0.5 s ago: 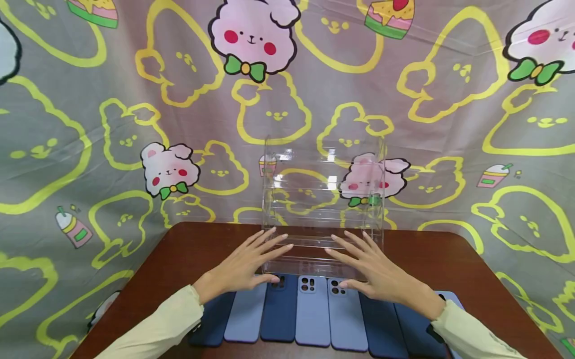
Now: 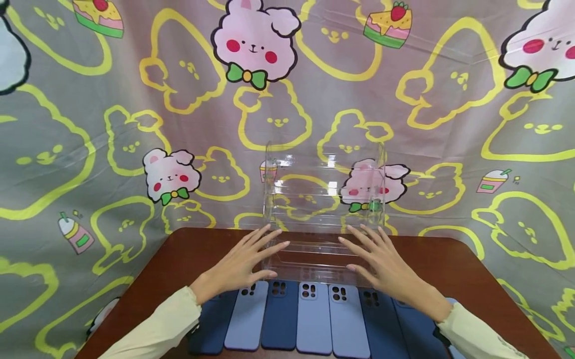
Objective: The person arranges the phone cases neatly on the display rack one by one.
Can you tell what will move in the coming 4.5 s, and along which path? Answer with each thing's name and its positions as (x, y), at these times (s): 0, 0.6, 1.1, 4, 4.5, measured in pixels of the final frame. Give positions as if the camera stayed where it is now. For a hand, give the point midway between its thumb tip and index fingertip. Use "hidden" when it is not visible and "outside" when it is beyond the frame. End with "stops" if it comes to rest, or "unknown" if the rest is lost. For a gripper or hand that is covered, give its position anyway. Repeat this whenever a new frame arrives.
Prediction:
light blue phone case: (454, 325) (454, 325) (454, 325) (461, 300) (434, 244)
left hand: (281, 260) (271, 237) (261, 222) stops
right hand: (343, 254) (370, 248) (394, 245) (464, 277) (443, 227)

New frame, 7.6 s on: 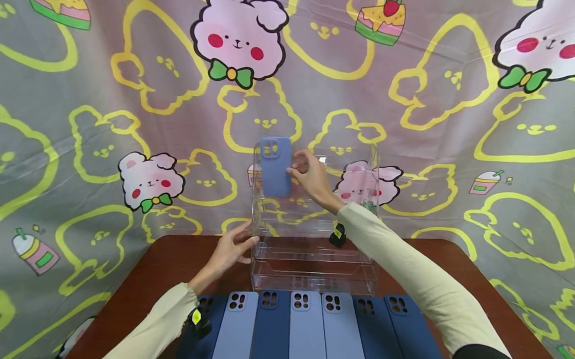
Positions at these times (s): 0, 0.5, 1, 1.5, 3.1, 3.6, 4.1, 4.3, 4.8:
dark blue phone case: (411, 329) (411, 329) (411, 329) (411, 329) (411, 329) (417, 333) (419, 334) (417, 330) (423, 329)
right hand: (289, 164) (304, 166) (317, 177) (351, 188) (397, 310) (396, 308) (406, 308) (408, 309) (419, 304)

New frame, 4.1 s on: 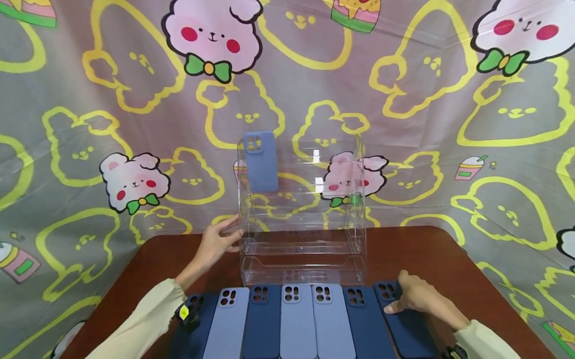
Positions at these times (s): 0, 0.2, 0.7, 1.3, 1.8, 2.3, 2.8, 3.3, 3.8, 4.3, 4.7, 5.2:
dark blue phone case: (404, 320) (402, 317) (407, 316) (410, 297) (403, 273) (413, 208) (388, 173) (358, 149) (336, 149) (326, 155) (324, 161) (324, 160)
right hand: (394, 295) (396, 296) (405, 291) (411, 272) (409, 249) (428, 185) (408, 151) (376, 128) (354, 127) (340, 136) (339, 144) (338, 150)

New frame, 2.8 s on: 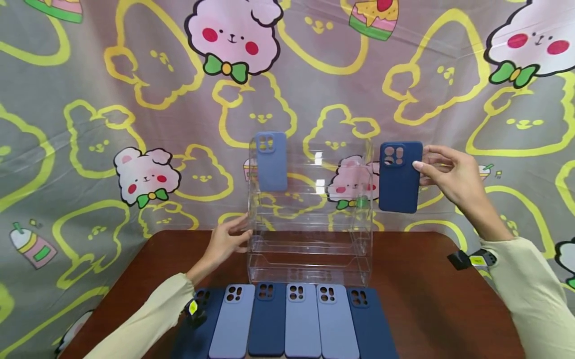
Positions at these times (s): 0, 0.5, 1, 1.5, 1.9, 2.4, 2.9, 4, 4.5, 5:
dark blue phone case: (400, 177) (371, 152) (349, 152) (337, 157) (335, 163) stops
right hand: (419, 157) (388, 133) (366, 131) (352, 139) (350, 147) (349, 153) (350, 155) (373, 203) (382, 230) unknown

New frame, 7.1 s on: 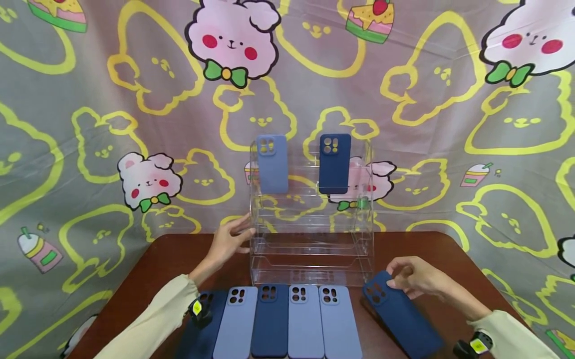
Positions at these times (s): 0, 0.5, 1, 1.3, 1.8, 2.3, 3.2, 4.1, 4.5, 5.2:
dark blue phone case: (402, 314) (396, 302) (378, 272) (361, 252) (343, 225) (333, 206) (302, 191) (273, 195) stops
right hand: (389, 283) (389, 273) (380, 247) (371, 226) (358, 201) (347, 183) (314, 171) (285, 175) (282, 175) (287, 180)

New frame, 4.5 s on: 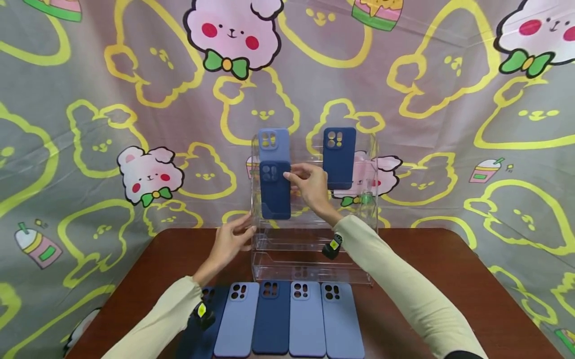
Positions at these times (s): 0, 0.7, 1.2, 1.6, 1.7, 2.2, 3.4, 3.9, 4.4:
light blue phone case: (342, 319) (342, 319) (342, 319) (342, 319) (342, 319) (342, 319) (350, 323) (354, 323) hidden
right hand: (285, 170) (290, 176) (296, 184) (312, 194) (317, 198) (323, 222) (333, 327) (350, 309) unknown

